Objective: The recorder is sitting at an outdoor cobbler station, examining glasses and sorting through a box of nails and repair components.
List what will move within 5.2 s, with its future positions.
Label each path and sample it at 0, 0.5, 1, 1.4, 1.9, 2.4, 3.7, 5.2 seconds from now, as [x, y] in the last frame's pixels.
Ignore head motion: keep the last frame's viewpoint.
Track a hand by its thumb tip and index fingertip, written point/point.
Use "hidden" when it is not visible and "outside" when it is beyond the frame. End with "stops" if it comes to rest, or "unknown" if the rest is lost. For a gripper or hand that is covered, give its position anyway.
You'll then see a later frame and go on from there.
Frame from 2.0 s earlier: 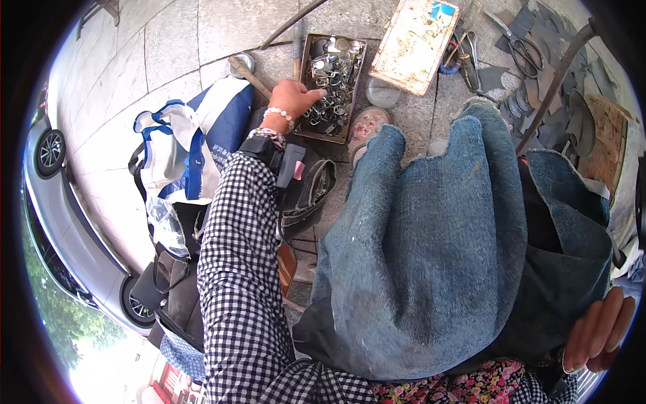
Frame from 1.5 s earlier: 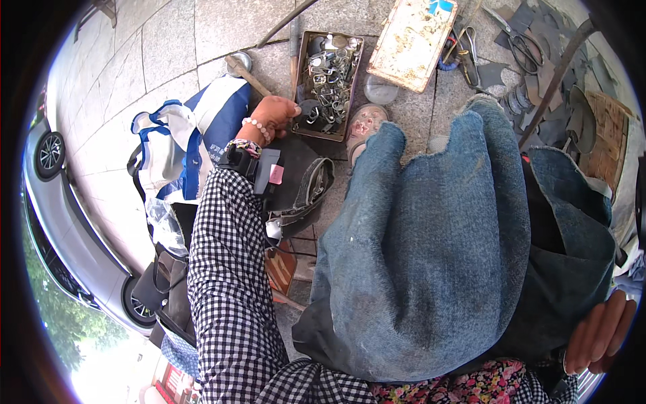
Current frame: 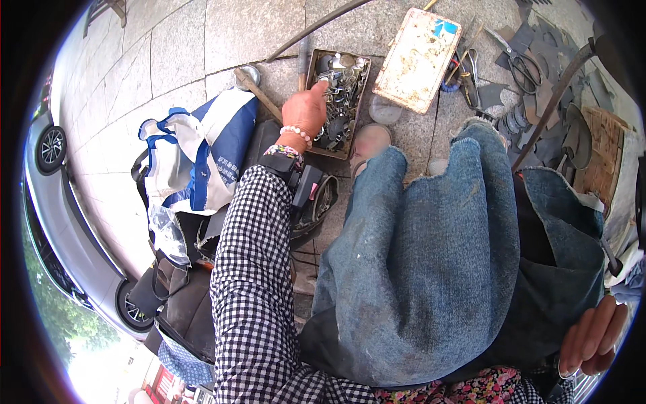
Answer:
rusty white tin lid: [417, 60] [417, 60] [417, 60] [417, 60] [417, 60] [417, 60] [417, 60] [336, 93]
left hand: [321, 97]/[321, 86] [320, 105]/[331, 80] [314, 104]/[322, 89] [318, 104]/[320, 102] [354, 109]/[365, 108] [249, 178]/[359, 168] [429, 346]/[437, 316] [326, 128]/[321, 124]

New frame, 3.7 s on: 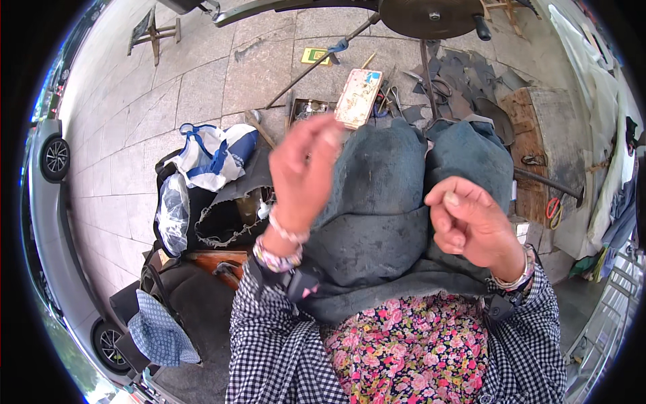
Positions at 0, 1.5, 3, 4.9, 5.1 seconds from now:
rusty white tin lid: [357, 98] [313, 128] [317, 100] stops
left hand: [340, 137]/[337, 121] [304, 154]/[301, 154] [306, 130]/[304, 136] [291, 146]/[287, 141] [283, 133]/[283, 137]
right hand: [455, 194]/[436, 202] [504, 152]/[492, 153] [498, 155]/[485, 150] [489, 144]/[483, 146] [487, 147]/[476, 145]

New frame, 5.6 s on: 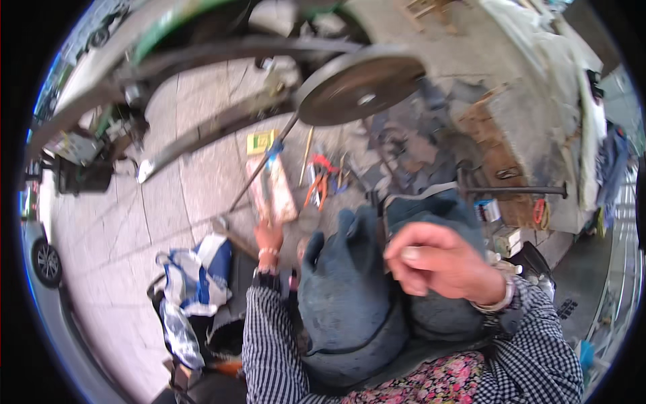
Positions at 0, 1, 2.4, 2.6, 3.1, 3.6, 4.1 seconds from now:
round metal button: hidden [423, 332] [239, 276] [249, 245] hidden hidden hidden
left hand: [279, 222]/[269, 219] [411, 346]/[422, 336] [243, 279]/[242, 269] [250, 242]/[248, 238] [283, 225]/[284, 223] [278, 222]/[281, 222] [375, 333]/[389, 317]
right hand: [404, 251]/[388, 254] [438, 305]/[409, 324] [470, 317]/[453, 310] [472, 299]/[464, 285] [490, 303]/[488, 291] [472, 306]/[474, 291] [427, 362]/[427, 348]

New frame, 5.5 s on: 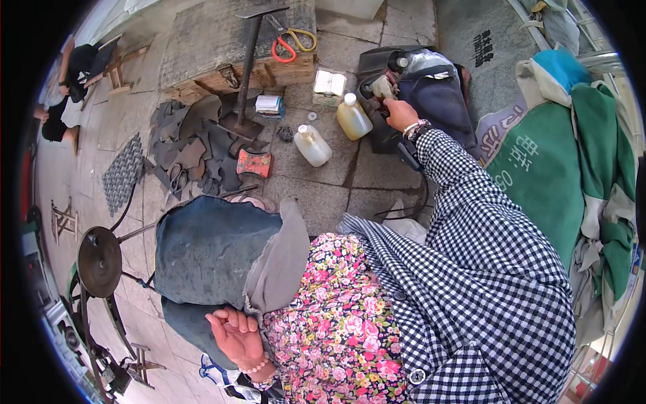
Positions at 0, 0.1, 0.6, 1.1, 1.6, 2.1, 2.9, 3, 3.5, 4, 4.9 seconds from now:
green plastic pouch: hidden hidden hidden [394, 120] [393, 121] [393, 121] [394, 115] [400, 116] [417, 123] [226, 210] [213, 395]
navy fabric bag: [438, 104] [438, 104] [438, 104] [438, 104] [438, 104] [445, 87] [442, 90] [442, 90] [442, 90] [442, 90] hidden
left hand: [207, 319]/[223, 315] [208, 319]/[223, 315] [208, 319]/[223, 316] [207, 317]/[222, 313] [206, 315]/[221, 312] [207, 313]/[221, 311] [208, 314]/[222, 312] [208, 313]/[223, 311] [208, 310]/[224, 310] [211, 316]/[225, 312] [221, 377]/[204, 365]
right hand: [387, 118]/[380, 108] [390, 117]/[388, 110] [397, 115]/[400, 114] [400, 104]/[400, 105] [391, 147]/[393, 146] [447, 104]/[451, 113] [395, 121]/[402, 121] [399, 112]/[400, 111] [436, 93]/[431, 88] [317, 83]/[288, 78] [223, 371]/[220, 366]

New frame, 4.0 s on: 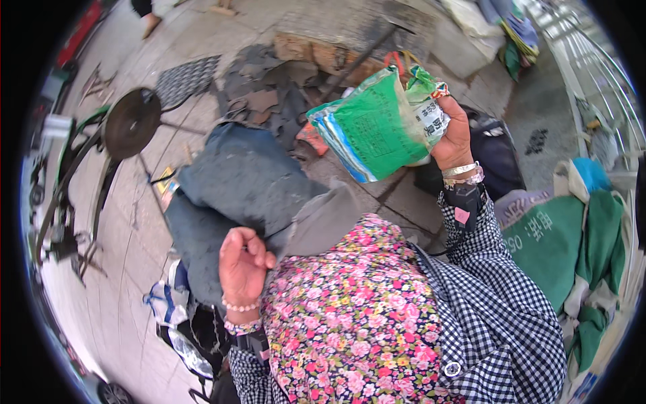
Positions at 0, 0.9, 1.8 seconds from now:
green plastic pouch: [378, 123] [185, 314] [174, 344]
left hand: [230, 232]/[248, 235] [198, 303]/[185, 281] [250, 328]/[239, 319]
right hand: [447, 96]/[430, 82] [214, 293]/[215, 285] [223, 293]/[217, 292]

